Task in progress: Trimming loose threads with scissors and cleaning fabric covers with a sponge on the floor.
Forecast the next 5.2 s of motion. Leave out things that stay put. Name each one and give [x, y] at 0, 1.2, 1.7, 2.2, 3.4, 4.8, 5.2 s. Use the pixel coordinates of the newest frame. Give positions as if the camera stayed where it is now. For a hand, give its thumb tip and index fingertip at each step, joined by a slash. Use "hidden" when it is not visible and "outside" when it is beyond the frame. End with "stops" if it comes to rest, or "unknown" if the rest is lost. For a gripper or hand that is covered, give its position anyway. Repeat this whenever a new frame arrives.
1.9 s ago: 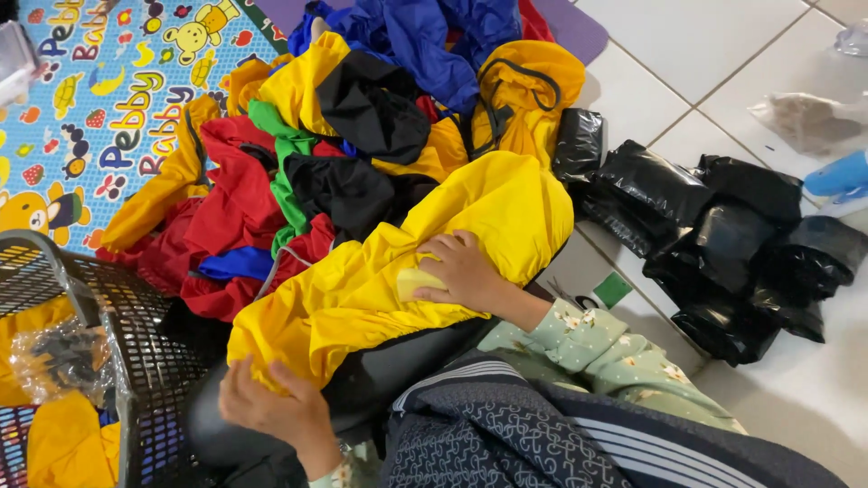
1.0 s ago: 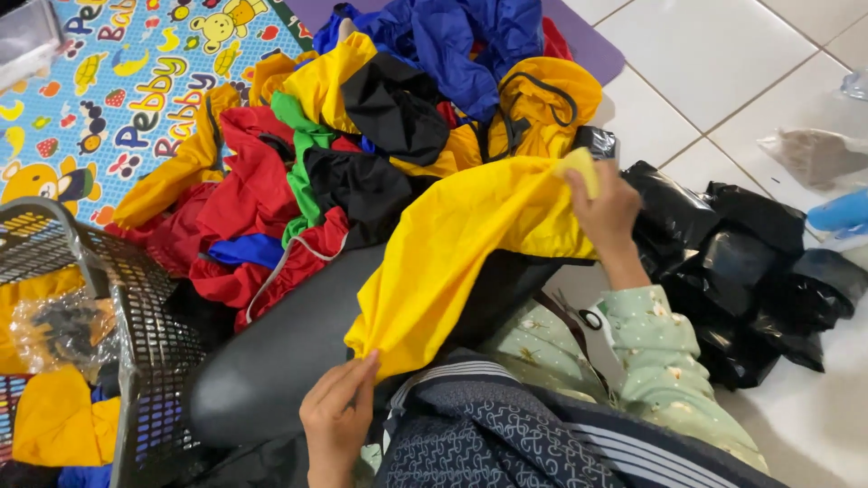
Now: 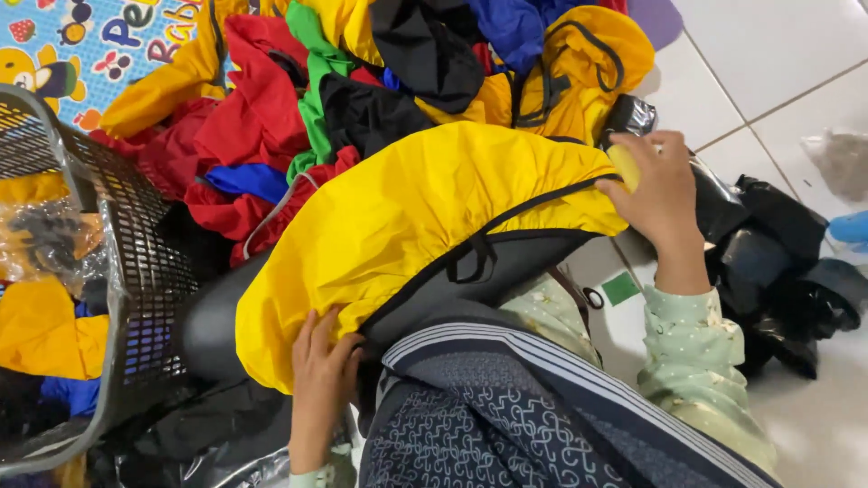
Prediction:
yellow fabric cover with black trim: [414, 217] [393, 258] [403, 226] [390, 242] [399, 241] [391, 258] [390, 252]
yellow sponge: [624, 165] [772, 20] [662, 160] [620, 221] [641, 193] [525, 205] [476, 256]
left hand: [359, 358]/[358, 341] [110, 399]/[76, 338] [144, 384]/[127, 369] [431, 317]/[422, 271] [417, 262]/[418, 244] [467, 290]/[467, 259] [462, 290]/[465, 272]
right hand: [611, 190]/[616, 142] [750, 66]/outside [666, 182]/[653, 139] [614, 230]/[609, 190] [628, 207]/[629, 169] [518, 216]/[541, 203] [476, 251]/[484, 231]

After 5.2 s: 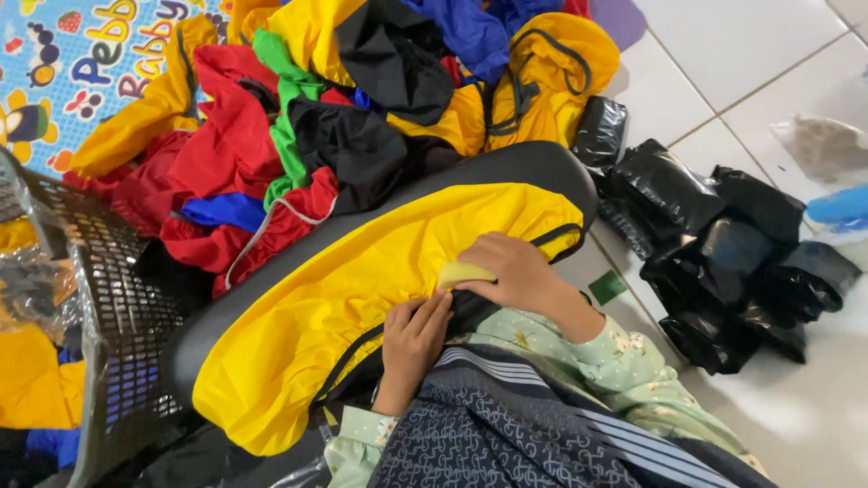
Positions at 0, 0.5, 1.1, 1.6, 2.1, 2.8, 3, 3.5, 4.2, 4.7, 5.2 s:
yellow fabric cover with black trim: [377, 278] [389, 281] [419, 275] [403, 284] [401, 277] [399, 283] [394, 275] [406, 282] [403, 298] [389, 300] [379, 300]
yellow sponge: [464, 275] [473, 273] [522, 247] [560, 196] [541, 189] [470, 267] [445, 280] [420, 309] [270, 350] [330, 342] [330, 343]
black fabric cover: [396, 61] [396, 61] [396, 61] [396, 61] [396, 61] [396, 61] [396, 61] [396, 61] [396, 61] [396, 61] [278, 143]
left hand: [452, 309]/[454, 292] [460, 311]/[461, 297] [487, 325]/[495, 306] [496, 328]/[499, 309] [492, 315]/[499, 303] [491, 304]/[465, 267] [435, 291]/[428, 280] [412, 317]/[389, 301] [274, 350]/[254, 363] [349, 348]/[335, 358] [350, 343]/[332, 364]
right hand: [463, 270]/[470, 250] [472, 270]/[474, 249] [516, 261]/[528, 236] [548, 212]/[572, 196] [528, 201]/[550, 190] [476, 281]/[473, 271] [478, 271]/[466, 262] [469, 263]/[471, 254] [479, 281]/[471, 265] [385, 201]/[310, 149] [350, 186]/[337, 180]

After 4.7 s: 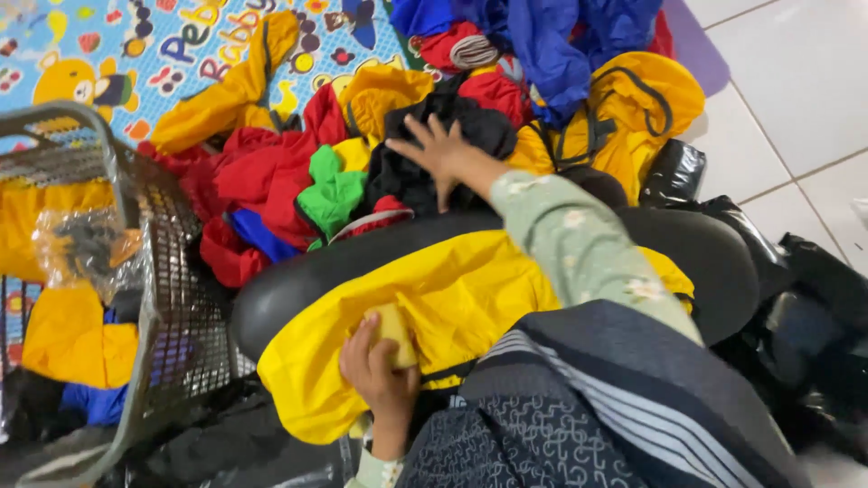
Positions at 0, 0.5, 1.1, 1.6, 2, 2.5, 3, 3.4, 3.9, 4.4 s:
yellow fabric cover with black trim: [454, 305] [443, 303] [412, 302] [418, 301] [419, 297] [413, 301] [411, 298] [416, 299] [424, 301] [443, 307]
yellow sponge: [391, 335] [389, 336] [469, 348] [399, 344] stops
long black padded board: [495, 278] [495, 278] [495, 278] [495, 278] [495, 278] [495, 278] [495, 278] [495, 278] [495, 278] [473, 280]
black fabric cover: [437, 152] [433, 145] [473, 67] [437, 88] [437, 88] [437, 88] [437, 88] [437, 88] [433, 81] [500, 110]
green fabric cover: [331, 192] [331, 192] [331, 192] [344, 190] [327, 36] [367, 28] stops
red fabric cover with grey trim: [377, 217] [377, 217] [377, 217] [377, 221] [350, 110] [358, 146] [350, 143] [354, 142] [301, 56] [424, 101]
blue fabric cover: hidden hidden hidden hidden hidden hidden hidden hidden [338, 85] [372, 146]
left hand: [407, 345]/[395, 351] [407, 339]/[389, 357] [458, 362]/[450, 354] [406, 347]/[386, 348] [406, 348]/[386, 350] [408, 348]/[386, 352] [407, 348]/[387, 354] [407, 349]/[388, 355] [406, 346]/[387, 350] [410, 353]/[390, 358]
right hand: [451, 208]/[392, 146] [424, 188]/[413, 180] [444, 141]/[425, 94] [385, 212]/[379, 214] [369, 28]/[365, 22] [441, 196]/[384, 195] [407, 189]/[376, 182] [373, 194]/[362, 195] [381, 62]/[368, 33] [549, 216]/[532, 187]

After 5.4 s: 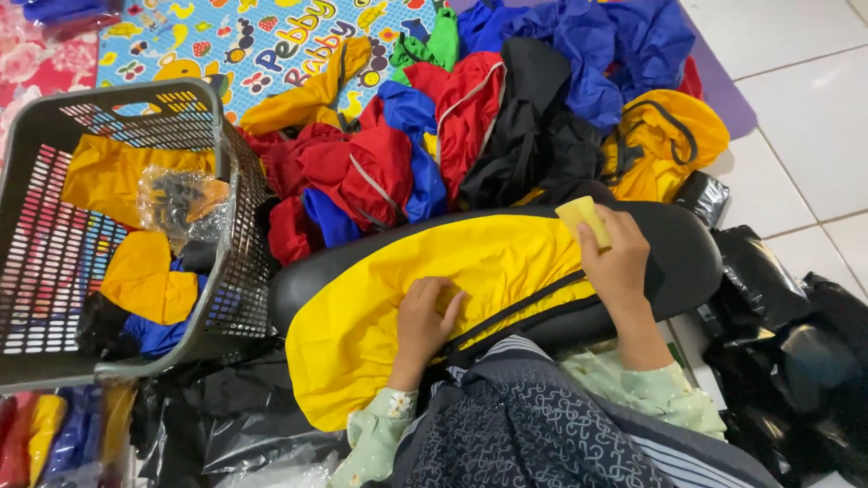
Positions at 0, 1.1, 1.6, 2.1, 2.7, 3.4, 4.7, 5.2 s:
yellow fabric cover with black trim: [441, 278] [444, 267] [458, 269] [485, 250] [473, 240] [469, 249] [478, 251] [474, 254]
yellow sponge: [583, 221] [592, 194] [571, 246] [570, 246] [527, 246] [448, 277] [327, 280] [393, 280]
left hand: [463, 293]/[452, 285] [481, 312]/[464, 292] [499, 308]/[490, 281] [529, 292]/[538, 275] [418, 293]/[405, 269] [439, 298]/[430, 271] [329, 292]/[313, 285] [389, 294]/[371, 279]
right hand: [571, 228]/[585, 210] [586, 205]/[602, 191] [574, 255]/[579, 225] [572, 253]/[571, 224] [526, 255]/[541, 243] [489, 290]/[482, 267] [450, 316]/[439, 290] [448, 316]/[439, 292]

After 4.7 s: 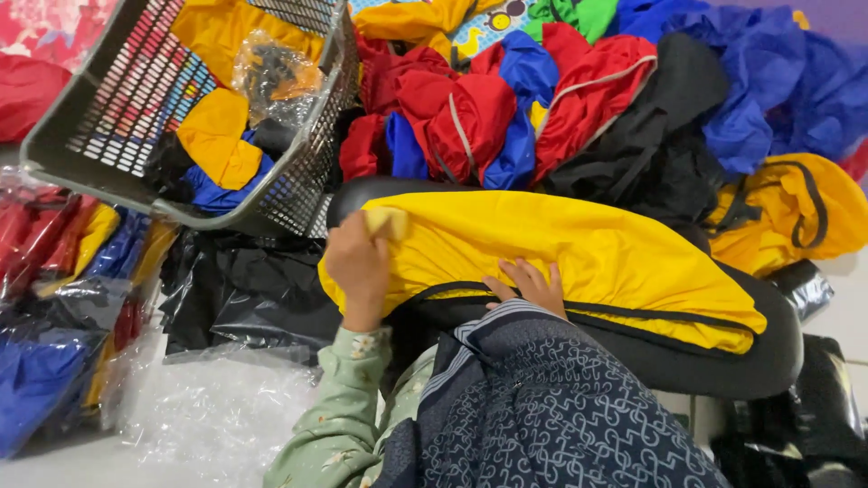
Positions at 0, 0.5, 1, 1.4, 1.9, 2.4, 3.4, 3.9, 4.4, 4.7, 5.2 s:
yellow fabric cover with black trim: [542, 258] [538, 259] [535, 258] [536, 251] [547, 252] [560, 279] [523, 282] [507, 275] [518, 273] [524, 278] [530, 266]
yellow sponge: [385, 222] [447, 249] [502, 251] [458, 209] [562, 343] [578, 357] [610, 394] [629, 416] [633, 328] [724, 283] [652, 301]
left hand: [383, 234]/[370, 221] [437, 261]/[427, 239] [495, 258]/[486, 236] [465, 220]/[447, 210] [559, 353]/[543, 338] [574, 365]/[564, 345] [628, 407]/[615, 391] [632, 408]/[615, 398] [621, 343]/[617, 316] [617, 343]/[605, 335] [526, 322]/[524, 303]
right hand: [485, 308]/[485, 278] [484, 308]/[485, 280] [484, 310]/[490, 284] [486, 309]/[487, 282] [736, 324]/[778, 311] [802, 393]/[835, 337] [577, 334]/[559, 285] [598, 304]/[591, 278] [606, 324]/[615, 305] [697, 272]/[726, 273] [644, 295]/[661, 289]

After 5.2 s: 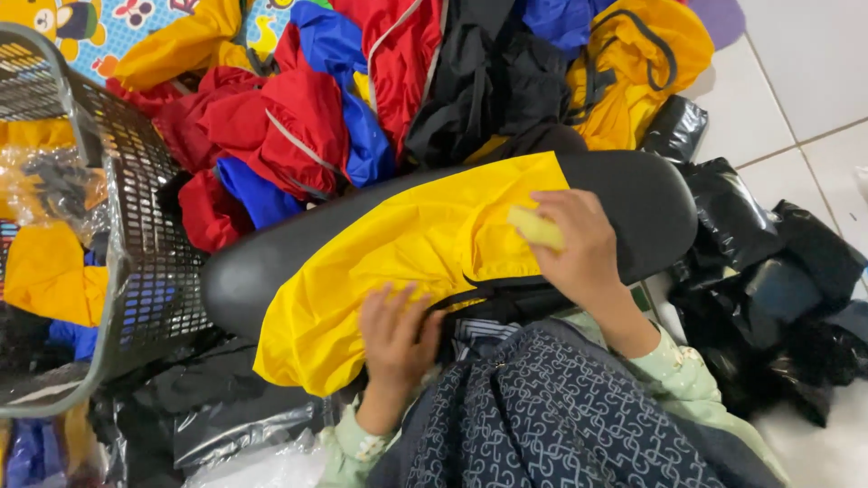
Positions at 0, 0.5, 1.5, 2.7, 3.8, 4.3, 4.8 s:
yellow fabric cover with black trim: [414, 258] [414, 262] [430, 237] [438, 231] [397, 260] stops
yellow sponge: [536, 228] [492, 262] [491, 264] [380, 295] [460, 309] [475, 248] [440, 211]
left hand: [439, 311]/[426, 296] [316, 383]/[289, 365] [496, 296]/[472, 248] [486, 309]/[475, 273] [504, 329]/[479, 282] [480, 312]/[477, 293] [468, 289]/[462, 273]
right hand: [527, 224]/[536, 213] [504, 275]/[481, 247] [500, 267]/[472, 246] [398, 298]/[394, 284] [445, 335]/[445, 302] [470, 257]/[465, 240] [434, 228]/[444, 205]

